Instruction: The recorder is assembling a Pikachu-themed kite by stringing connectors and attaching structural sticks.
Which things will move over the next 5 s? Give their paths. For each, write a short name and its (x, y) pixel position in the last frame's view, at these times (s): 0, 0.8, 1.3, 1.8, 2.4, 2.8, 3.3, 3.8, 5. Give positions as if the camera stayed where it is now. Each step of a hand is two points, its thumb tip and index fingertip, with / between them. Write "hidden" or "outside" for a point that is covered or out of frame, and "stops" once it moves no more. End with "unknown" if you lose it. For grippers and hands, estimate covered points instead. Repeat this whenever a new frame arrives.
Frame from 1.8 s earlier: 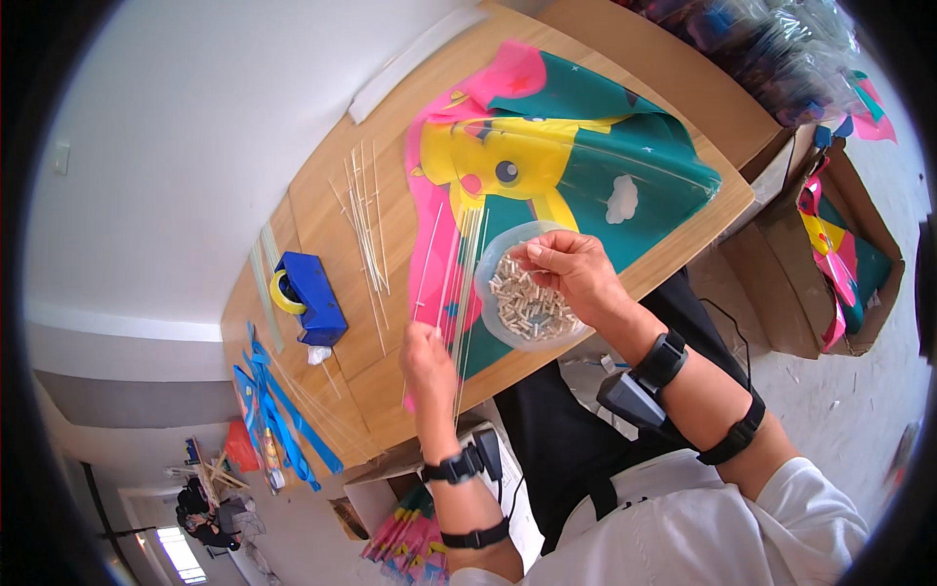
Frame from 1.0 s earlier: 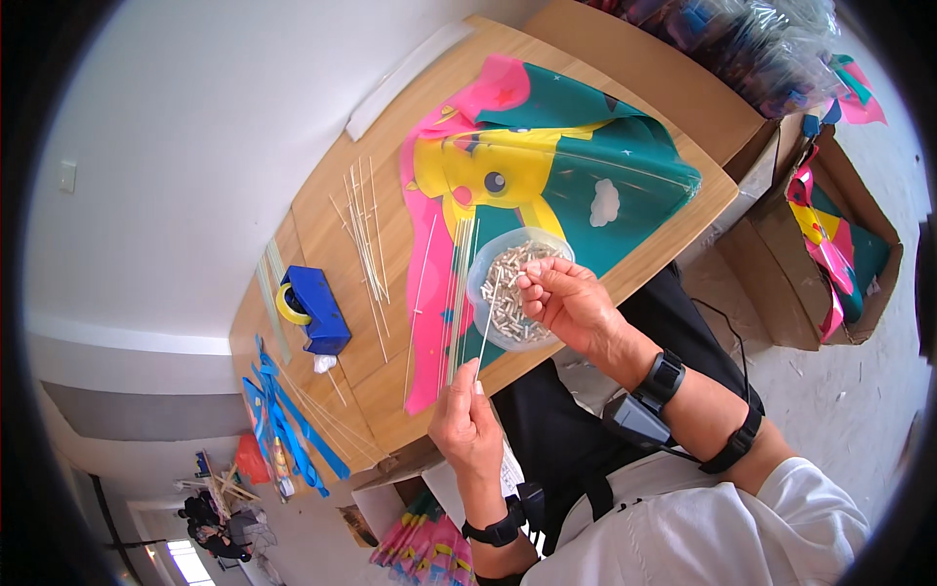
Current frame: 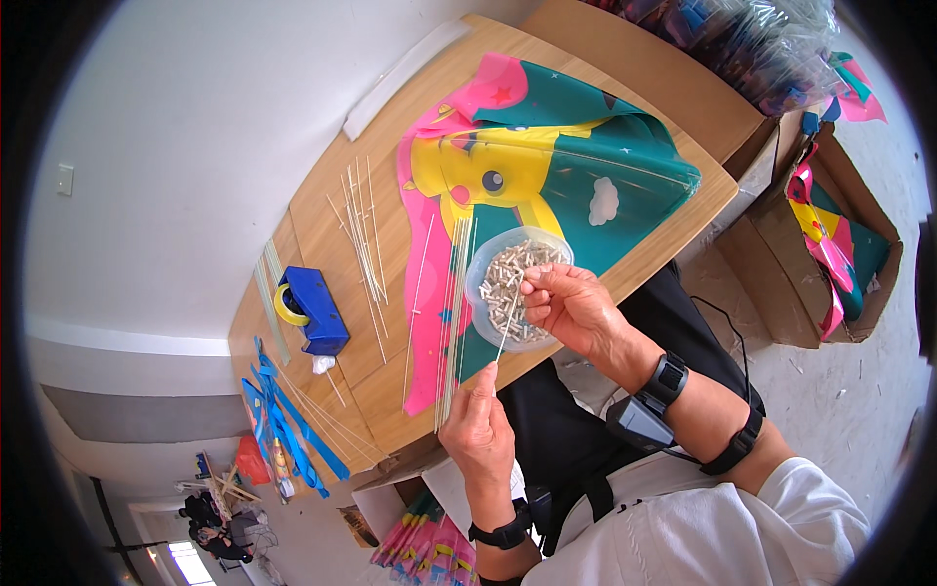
thin white kite stick: (496, 365) (502, 383) (412, 308) stops
thin white kite stick: hidden hidden hidden hidden (445, 339) (473, 372) (473, 372) (479, 385) (419, 303)
left hand: (486, 394)/(490, 363) (503, 387)/(499, 387) (411, 311)/(411, 310) (445, 319)/(442, 323) (438, 355)/(436, 336) (466, 388)/(469, 365) (465, 389)/(470, 363) (475, 392)/(476, 387) (449, 324)/(444, 327)
right hand: (535, 270)/(532, 274) (511, 380)/(510, 378) (492, 295)/(494, 296) (498, 285)/(497, 280) (520, 262)/(512, 259) (521, 263)/(512, 257) (524, 267)/(514, 262) (530, 270)/(529, 272) (506, 283)/(503, 278)

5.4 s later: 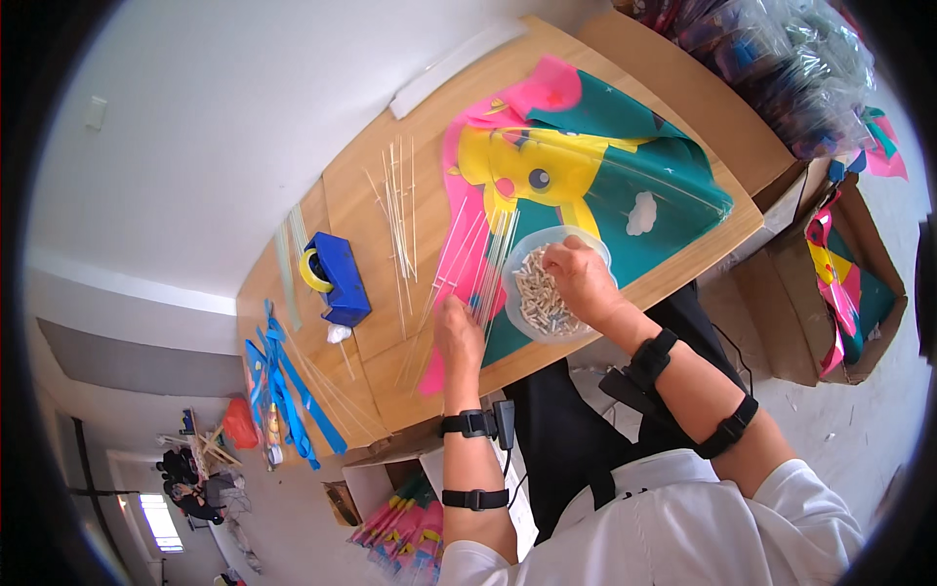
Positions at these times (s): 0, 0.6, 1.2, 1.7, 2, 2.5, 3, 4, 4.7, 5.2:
thin white kite stick: (471, 305) (512, 368) (522, 361) (524, 354) (530, 352) (532, 354) (531, 355) (529, 362) (525, 369) (524, 372)
left hand: (463, 311)/(464, 310) (510, 376)/(509, 364) (515, 376)/(516, 356) (514, 378)/(515, 355) (518, 377)/(521, 355) (520, 382)/(523, 359) (519, 385)/(522, 360) (517, 387)/(523, 363) stops
right hand: (555, 267)/(553, 265) (548, 273)/(550, 281) (563, 274)/(560, 279) (562, 281)/(554, 286) (567, 279)/(558, 284) (571, 280)/(562, 285) (571, 283)/(561, 287) (569, 290)/(561, 292) stops

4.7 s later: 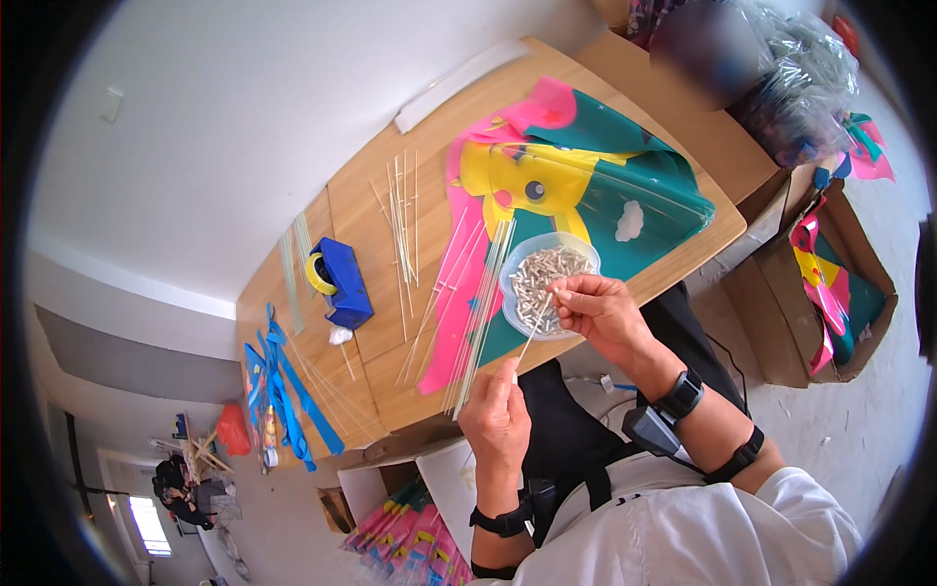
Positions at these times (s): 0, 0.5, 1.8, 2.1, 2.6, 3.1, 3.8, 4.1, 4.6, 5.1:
right hand: (563, 292)/(553, 286) (563, 291)/(552, 288) (568, 285)/(559, 291) (568, 283)/(561, 293) (568, 285)/(563, 293) (563, 292)/(556, 292) (562, 291)/(560, 289) (568, 288)/(565, 287) (567, 293)/(572, 293) (562, 302)/(570, 297)

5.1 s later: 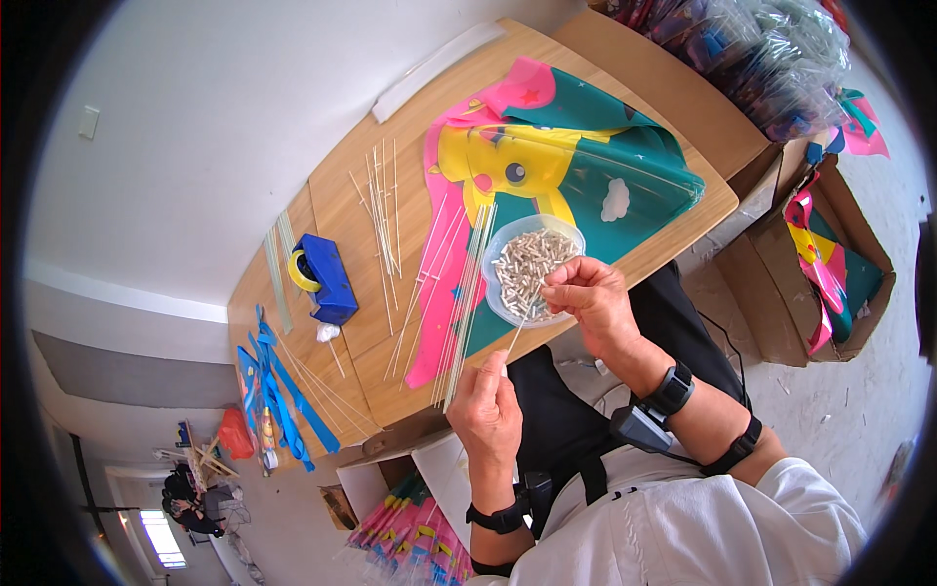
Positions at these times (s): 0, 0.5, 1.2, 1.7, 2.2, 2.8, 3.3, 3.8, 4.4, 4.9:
thin white kite stick: (505, 359) (504, 355) (516, 358) (455, 294) (412, 269) stops
thin white kite stick: hidden hidden hidden hidden hidden hidden (476, 346) (484, 344) (496, 346) (504, 344)
left hand: (499, 373)/(502, 349) (493, 379)/(500, 352) (511, 372)/(511, 371) (469, 317)/(471, 318) (429, 293)/(425, 290) (456, 300)/(451, 303) (471, 349)/(473, 330) (479, 356)/(479, 334) (489, 362)/(492, 338) (495, 361)/(498, 340)
right hand: (547, 287)/(555, 282) (546, 295)/(545, 288) (528, 357)/(526, 356) (526, 331)/(526, 331) (542, 276)/(545, 276) (525, 274)/(525, 273) (531, 243)/(532, 250) (532, 268)/(539, 271) (544, 257)/(545, 263) (542, 265)/(535, 264)

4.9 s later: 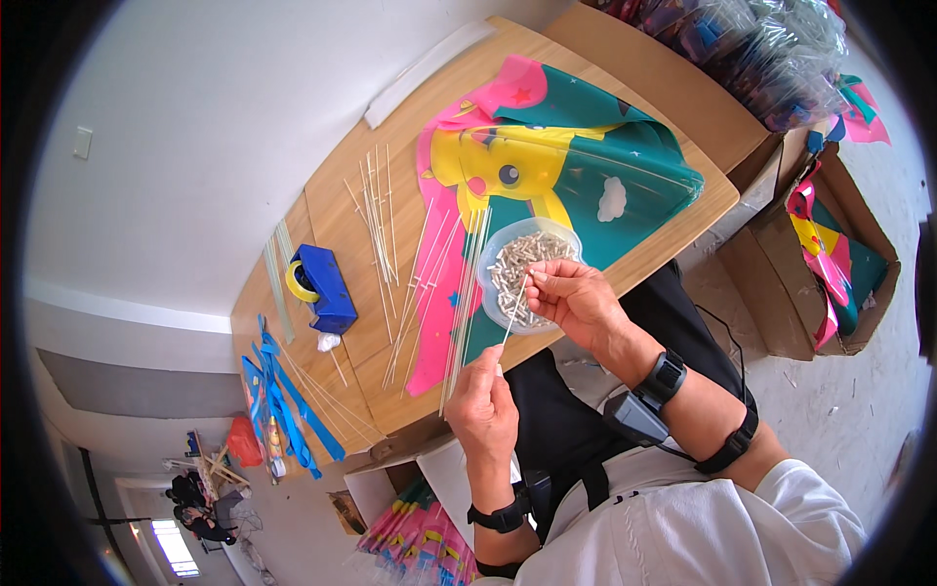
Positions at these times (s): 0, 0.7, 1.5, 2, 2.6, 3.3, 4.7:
thin white kite stick: (501, 352) (500, 351) (510, 377) (512, 360) (403, 283) (413, 280) (413, 280)
left hand: (492, 370)/(495, 349) (493, 372)/(497, 344) (508, 385)/(507, 383) (517, 370)/(517, 369) (412, 289)/(411, 291) (450, 309)/(447, 308) (490, 353)/(490, 337)
right hand: (537, 270)/(530, 269) (535, 273)/(530, 272) (553, 299)/(551, 292) (539, 339)/(534, 331) (524, 279)/(528, 280) (522, 284)/(520, 282) (523, 255)/(524, 262)

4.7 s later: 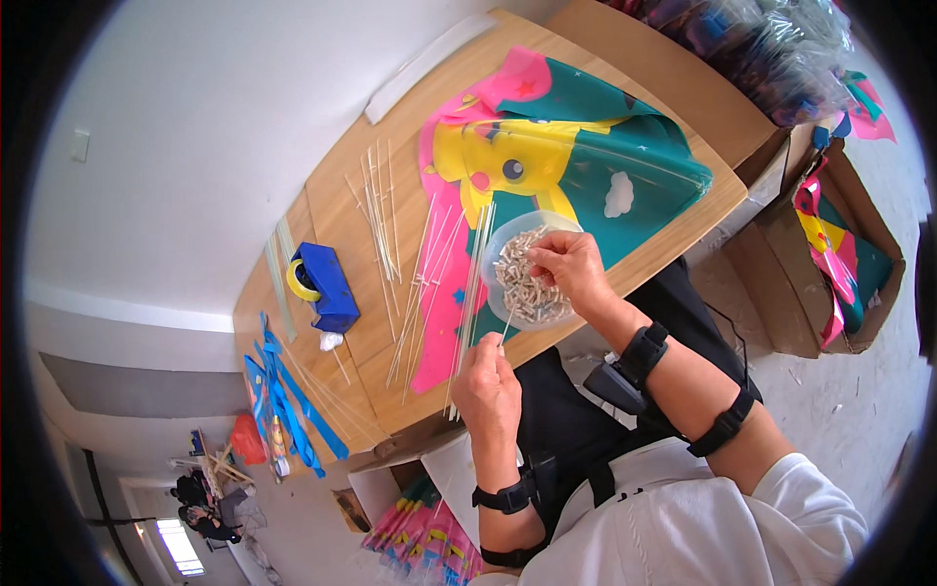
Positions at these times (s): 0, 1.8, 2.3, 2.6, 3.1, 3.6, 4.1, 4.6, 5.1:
thin white kite stick: (502, 338) (503, 285) (505, 286) (484, 295) (489, 299) (500, 322) (500, 324) (495, 329) (504, 354)
left hand: (495, 353)/(494, 337) (511, 291)/(510, 281) (508, 292)/(507, 284) (499, 294)/(498, 291) (490, 316)/(484, 290) (492, 352)/(494, 318) (490, 355)/(493, 319) (487, 358)/(487, 325) (501, 358)/(501, 365)
right hand: (527, 253)/(529, 259) (522, 279)/(524, 288) (518, 280)/(524, 292) (518, 289)/(515, 285) (525, 267)/(519, 264) (531, 263)/(520, 256) (532, 265)/(521, 256) (532, 273)/(524, 266) (538, 270)/(539, 273)

